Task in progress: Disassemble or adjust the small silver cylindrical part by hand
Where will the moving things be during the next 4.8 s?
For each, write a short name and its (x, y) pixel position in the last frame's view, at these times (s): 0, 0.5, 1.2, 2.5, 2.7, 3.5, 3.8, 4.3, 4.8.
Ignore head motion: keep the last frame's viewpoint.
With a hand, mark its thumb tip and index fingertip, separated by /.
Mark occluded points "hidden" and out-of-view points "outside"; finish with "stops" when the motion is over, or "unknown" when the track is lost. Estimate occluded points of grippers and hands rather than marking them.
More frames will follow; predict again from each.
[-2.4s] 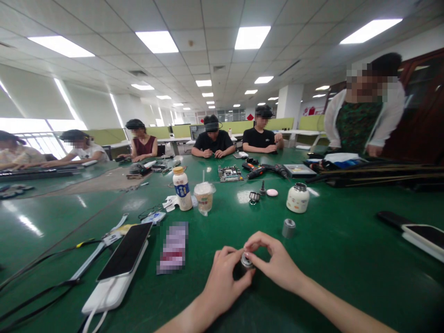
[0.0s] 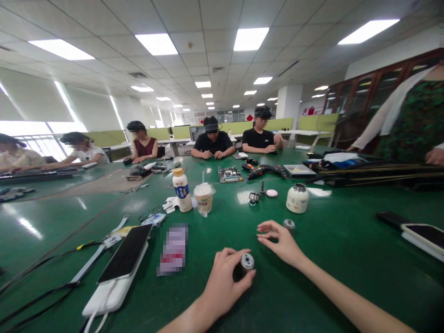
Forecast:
left hand: (251, 273)/(252, 252) (250, 273)/(252, 263) (251, 272)/(255, 255) (251, 274)/(253, 260) (251, 273)/(253, 262) (251, 274)/(254, 253) stops
right hand: (258, 238)/(258, 228) (249, 258)/(243, 247) (248, 260)/(243, 243) (247, 260)/(245, 245) (246, 259)/(242, 247) (248, 260)/(243, 244) (257, 237)/(256, 223) (260, 239)/(258, 229) (248, 259)/(244, 244)

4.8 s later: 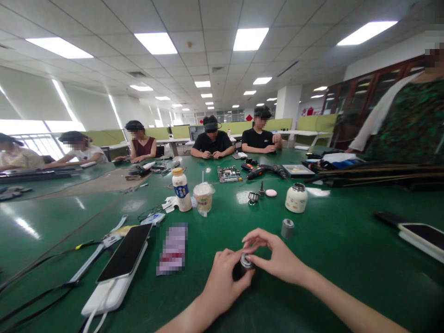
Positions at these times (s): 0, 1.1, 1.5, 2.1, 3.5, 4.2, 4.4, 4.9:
right hand: (248, 258)/(243, 244) (260, 232)/(259, 219) (259, 240)/(257, 227) (247, 259)/(243, 245) (257, 239)/(257, 230) (246, 259)/(242, 248) (246, 257)/(243, 242) (248, 258)/(244, 245)

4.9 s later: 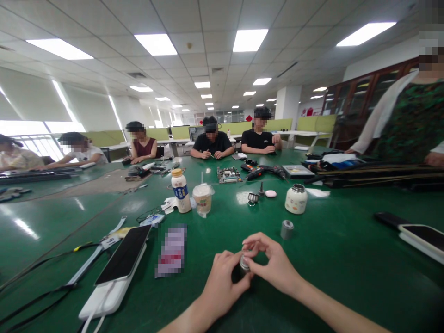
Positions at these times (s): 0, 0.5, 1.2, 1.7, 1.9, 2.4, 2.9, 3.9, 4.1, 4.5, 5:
left hand: (250, 274)/(254, 256) (250, 275)/(251, 253) (249, 274)/(251, 254) (250, 274)/(253, 257) (250, 274)/(253, 257) (246, 261)/(251, 258) (237, 245)/(240, 245) (245, 257)/(245, 256) (244, 256)/(246, 255) (240, 259)/(244, 246) (239, 262)/(243, 240)
right hand: (247, 260)/(243, 246) (253, 235)/(264, 210) (251, 246)/(252, 226) (245, 258)/(243, 239) (245, 253)/(244, 239) (251, 280)/(240, 254) (242, 278)/(239, 260) (241, 277)/(241, 264) (242, 276)/(242, 264) (244, 274)/(241, 263) (242, 273)/(240, 265)

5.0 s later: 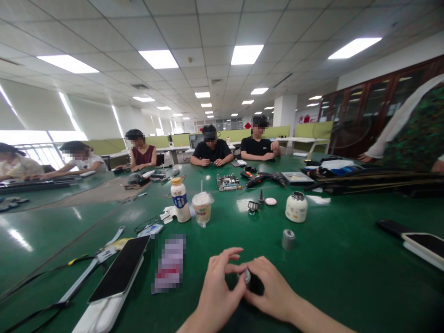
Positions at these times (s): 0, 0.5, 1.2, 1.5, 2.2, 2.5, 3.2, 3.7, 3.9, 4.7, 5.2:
left hand: (239, 276)/(243, 252) (233, 255)/(232, 245) (240, 265)/(237, 251) (240, 270)/(240, 256) (246, 273)/(247, 267) (244, 272)/(244, 263) (241, 272)/(245, 257) (226, 262)/(227, 249) (229, 258)/(228, 248) (240, 273)/(243, 257) (242, 274)/(245, 262)

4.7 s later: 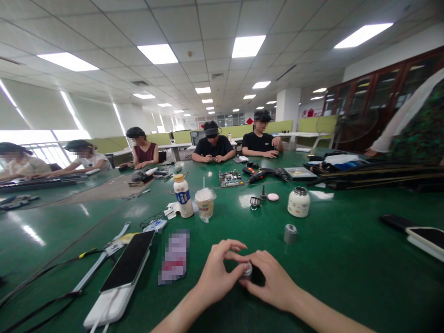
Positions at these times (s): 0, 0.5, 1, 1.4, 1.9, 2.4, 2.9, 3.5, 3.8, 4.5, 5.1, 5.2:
left hand: (243, 266)/(246, 251) (245, 267)/(248, 255) (228, 254)/(228, 245) (245, 263)/(243, 252) (229, 269)/(242, 246) (243, 260)/(242, 249) (231, 249)/(227, 240) (230, 264)/(238, 239) (245, 266)/(246, 256) (243, 260)/(240, 249) (245, 266)/(244, 249) (238, 251)/(234, 242)

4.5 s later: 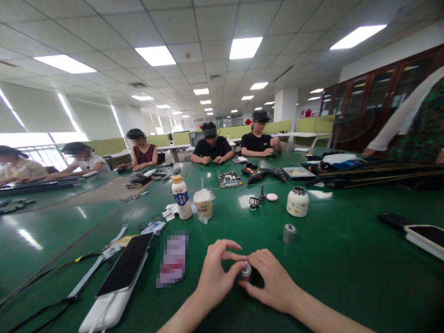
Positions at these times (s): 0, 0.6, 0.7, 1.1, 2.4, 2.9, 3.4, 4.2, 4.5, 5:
left hand: (242, 261)/(239, 250) (244, 267)/(243, 250) (237, 253)/(233, 243) (224, 248)/(223, 241) (224, 251)/(222, 238) (244, 264)/(245, 255) (245, 264)/(232, 247) (227, 251)/(224, 244) (245, 265)/(239, 251) (236, 271)/(238, 244)

